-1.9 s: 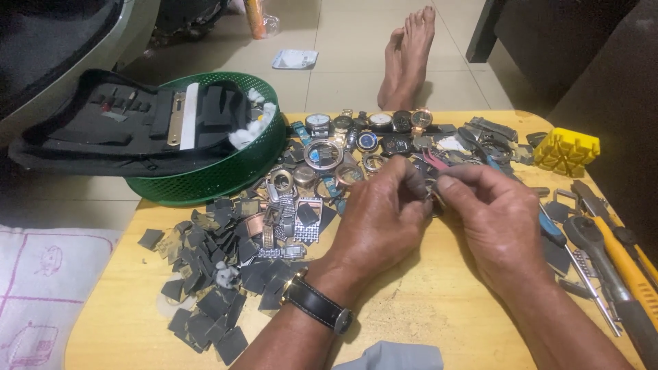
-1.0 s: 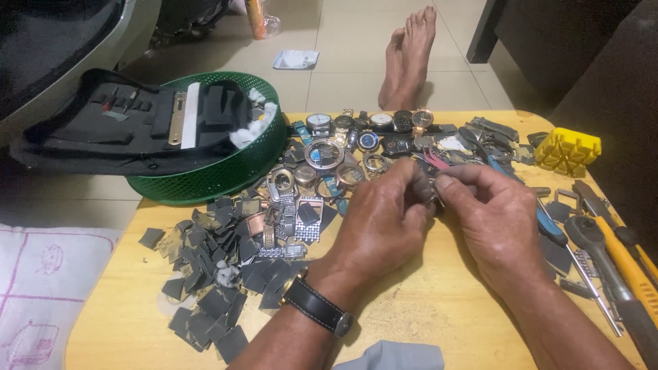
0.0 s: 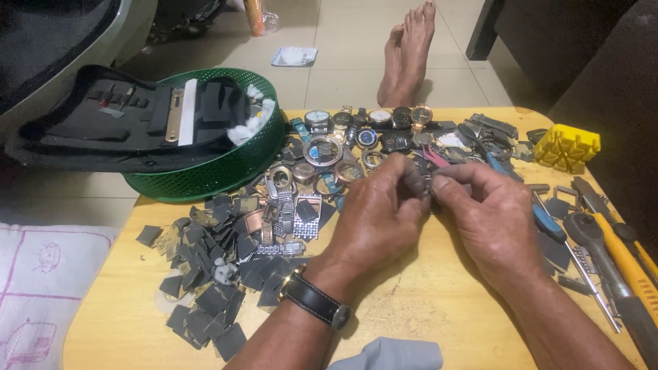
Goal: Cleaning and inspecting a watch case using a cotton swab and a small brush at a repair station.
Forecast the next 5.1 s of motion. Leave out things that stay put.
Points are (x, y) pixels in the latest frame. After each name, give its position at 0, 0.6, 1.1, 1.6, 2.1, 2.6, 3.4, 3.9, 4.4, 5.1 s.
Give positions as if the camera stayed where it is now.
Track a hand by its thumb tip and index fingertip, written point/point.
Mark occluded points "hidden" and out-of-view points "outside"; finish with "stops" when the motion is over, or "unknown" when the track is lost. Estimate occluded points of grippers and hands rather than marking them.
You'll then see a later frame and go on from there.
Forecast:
small metal watch case: (428, 184) (429, 183) (433, 188) (428, 188) (434, 182) (439, 187) (438, 187) (435, 182) (438, 184) (441, 179)
small dark sandpaper piece: (433, 188) (435, 189) (438, 180) (437, 189) (443, 181) (447, 180) (445, 182) (439, 185) (446, 179) (464, 165)
left hand: (418, 206)/(417, 203) (423, 206)/(423, 205) (436, 204)/(437, 198) (434, 201)/(436, 198) (428, 191)/(442, 199) (436, 198)/(448, 206) (432, 195)/(445, 201) (429, 193)/(441, 209) (435, 198)/(448, 202) (437, 190)/(448, 195)
right hand: (437, 191)/(433, 183) (440, 188)/(436, 177) (448, 181)/(444, 168) (443, 185)/(438, 170) (453, 174)/(451, 160) (451, 172)/(450, 160) (448, 176)/(447, 163) (443, 180)/(445, 164) (452, 171)/(460, 153) (475, 164)/(485, 150)

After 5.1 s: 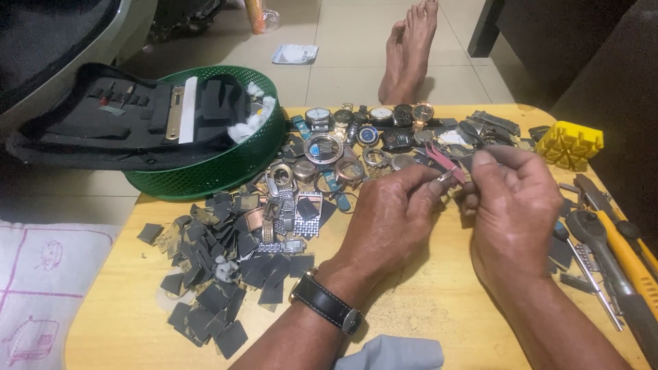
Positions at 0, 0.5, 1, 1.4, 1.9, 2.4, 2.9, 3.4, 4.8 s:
small dark sandpaper piece: (467, 163) (448, 182) (440, 179) (442, 180) (447, 177) (444, 180) (447, 180) (443, 179) (439, 181)
left hand: (440, 188)/(451, 194) (434, 189)/(446, 201) (426, 181)/(443, 192) (429, 180)/(442, 199) (437, 186)/(444, 207) (430, 183)/(442, 201) (433, 185)/(443, 207) (430, 179)/(438, 186) (428, 185)/(444, 190)
right hand: (478, 162)/(489, 148) (454, 171)/(465, 153) (452, 171)/(443, 178) (453, 170)/(439, 172) (456, 167)/(447, 175) (452, 177)/(450, 164) (454, 172)/(462, 159) (449, 178)/(458, 158) (451, 177)/(454, 154)

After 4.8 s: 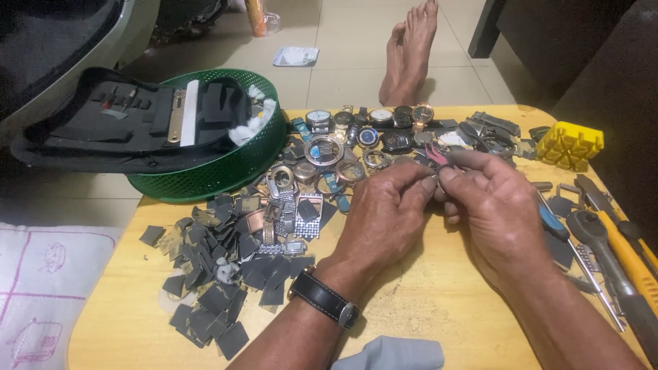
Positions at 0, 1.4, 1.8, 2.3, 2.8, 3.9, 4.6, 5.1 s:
small dark sandpaper piece: (439, 182) (431, 168) (428, 173) (427, 178) (426, 176) (432, 175) stops
left hand: (427, 186)/(443, 191) (419, 179)/(431, 183) (420, 176)/(430, 181) (415, 179)/(430, 189) (417, 182)/(432, 189) (422, 185)/(436, 201) (425, 184)/(440, 204) (429, 188)/(438, 208)
right hand: (450, 178)/(454, 155) (430, 192)/(436, 163) (428, 199)/(433, 159) (439, 182)/(434, 160) (433, 185)/(427, 181) (441, 183)/(444, 166) (440, 180)/(444, 163) (444, 178)/(445, 163)

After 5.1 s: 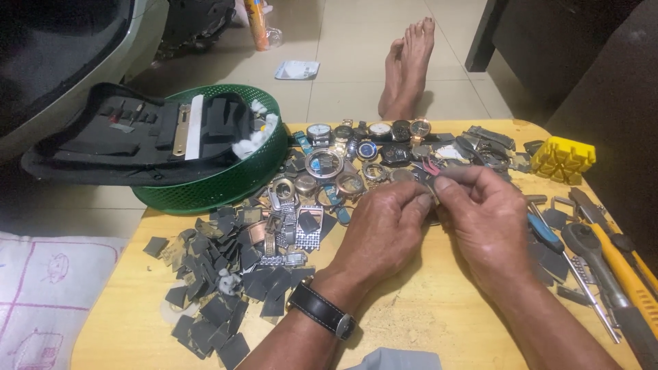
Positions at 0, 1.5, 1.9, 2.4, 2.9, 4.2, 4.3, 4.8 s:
left hand: (425, 199)/(435, 219) (422, 200)/(437, 214) (417, 195)/(432, 209) (425, 200)/(439, 218) (414, 196)/(433, 202) (412, 194)/(429, 200) (412, 193)/(429, 199) (417, 199)/(434, 206)
right hand: (440, 188)/(441, 174) (439, 187)/(443, 175) (437, 191)/(438, 179) (439, 186)/(443, 174) (437, 182)/(440, 171) (436, 181)/(437, 172) (434, 179)/(438, 171) (441, 175)/(446, 167)

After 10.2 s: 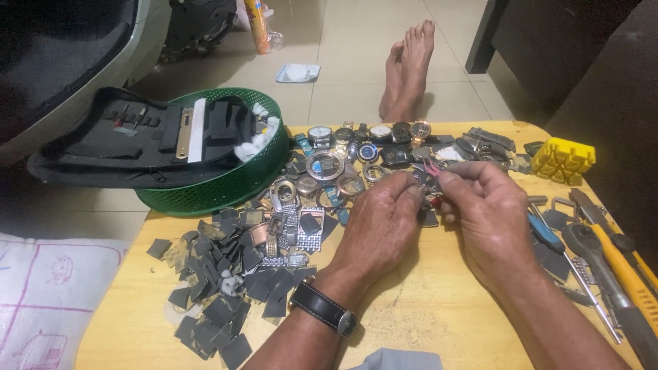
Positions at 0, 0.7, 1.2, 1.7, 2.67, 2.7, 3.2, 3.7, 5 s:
small dark sandpaper piece: (434, 184) (420, 179) (419, 179) (420, 179) (430, 191) (430, 191) (426, 181) stops
right hand: (446, 180)/(450, 169) (423, 197)/(419, 179) (430, 197)/(422, 180) (429, 193)/(423, 176) (439, 190)/(427, 174) (440, 190)/(427, 174) (435, 195)/(433, 175) (436, 194)/(430, 179) (438, 193)/(443, 175)

